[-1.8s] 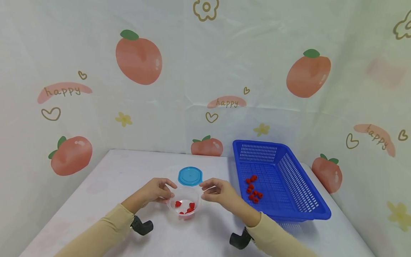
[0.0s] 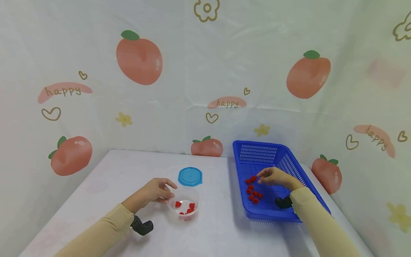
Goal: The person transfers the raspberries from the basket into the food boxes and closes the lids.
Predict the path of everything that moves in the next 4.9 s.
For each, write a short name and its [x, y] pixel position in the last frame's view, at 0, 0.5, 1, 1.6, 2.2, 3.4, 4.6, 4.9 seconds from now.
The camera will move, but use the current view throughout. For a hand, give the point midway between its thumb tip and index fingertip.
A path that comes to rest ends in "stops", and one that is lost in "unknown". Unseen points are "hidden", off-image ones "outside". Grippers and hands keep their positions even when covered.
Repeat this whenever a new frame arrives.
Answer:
red raspberry: [260, 196] [260, 196] [260, 196] [259, 195] [254, 178] [214, 166] [193, 190] [193, 190]
right hand: [257, 182] [260, 194] [260, 198] [260, 199] [253, 183] [211, 168] [189, 192] [189, 193]

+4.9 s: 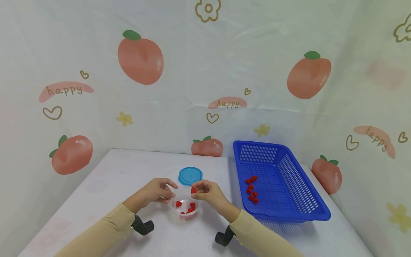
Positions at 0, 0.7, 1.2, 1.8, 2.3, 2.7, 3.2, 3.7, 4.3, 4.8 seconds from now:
red raspberry: [193, 190] [179, 205] stops
right hand: [189, 193] [190, 193] [190, 193] [191, 190] [203, 177] [232, 152] [250, 152] [253, 174] [254, 192] [256, 197]

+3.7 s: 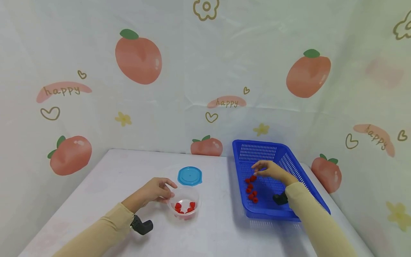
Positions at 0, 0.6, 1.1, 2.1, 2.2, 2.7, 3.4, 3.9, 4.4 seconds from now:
red raspberry: [254, 193] [254, 193] [255, 192] [252, 185] [252, 183] [254, 165] [249, 158] [234, 167] [219, 177]
right hand: [253, 173] [254, 191] [255, 196] [253, 189] [253, 185] [254, 169] [248, 162] [233, 170] [218, 181]

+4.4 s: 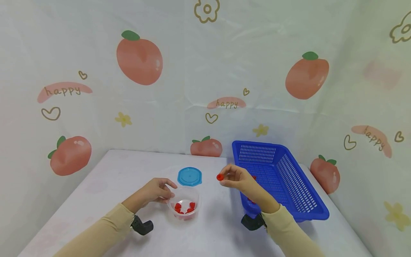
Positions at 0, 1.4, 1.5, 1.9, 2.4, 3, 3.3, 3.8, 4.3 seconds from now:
red raspberry: [220, 177] [196, 195] [196, 195] [195, 196] [195, 196] [195, 196] [195, 197] [195, 197] [186, 202]
right hand: [218, 181] [194, 199] stops

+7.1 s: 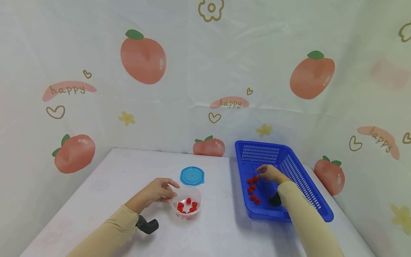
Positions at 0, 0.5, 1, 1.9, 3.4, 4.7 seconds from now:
red raspberry: [257, 178] [256, 178] [256, 179] [262, 166] [238, 162] [199, 195]
right hand: [257, 177] [257, 181] [257, 183] [261, 170] [237, 164] [195, 197]

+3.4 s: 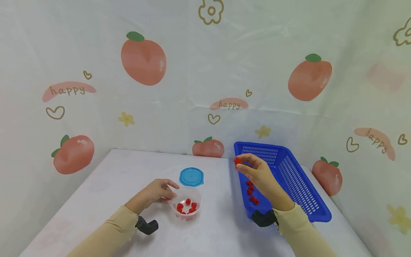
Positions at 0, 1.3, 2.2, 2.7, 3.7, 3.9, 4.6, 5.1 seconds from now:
red raspberry: [238, 162] [199, 195] [198, 196] [186, 210] stops
right hand: [236, 164] [195, 197] [194, 198] [195, 198] [196, 197] [198, 193] [241, 149] [254, 154]

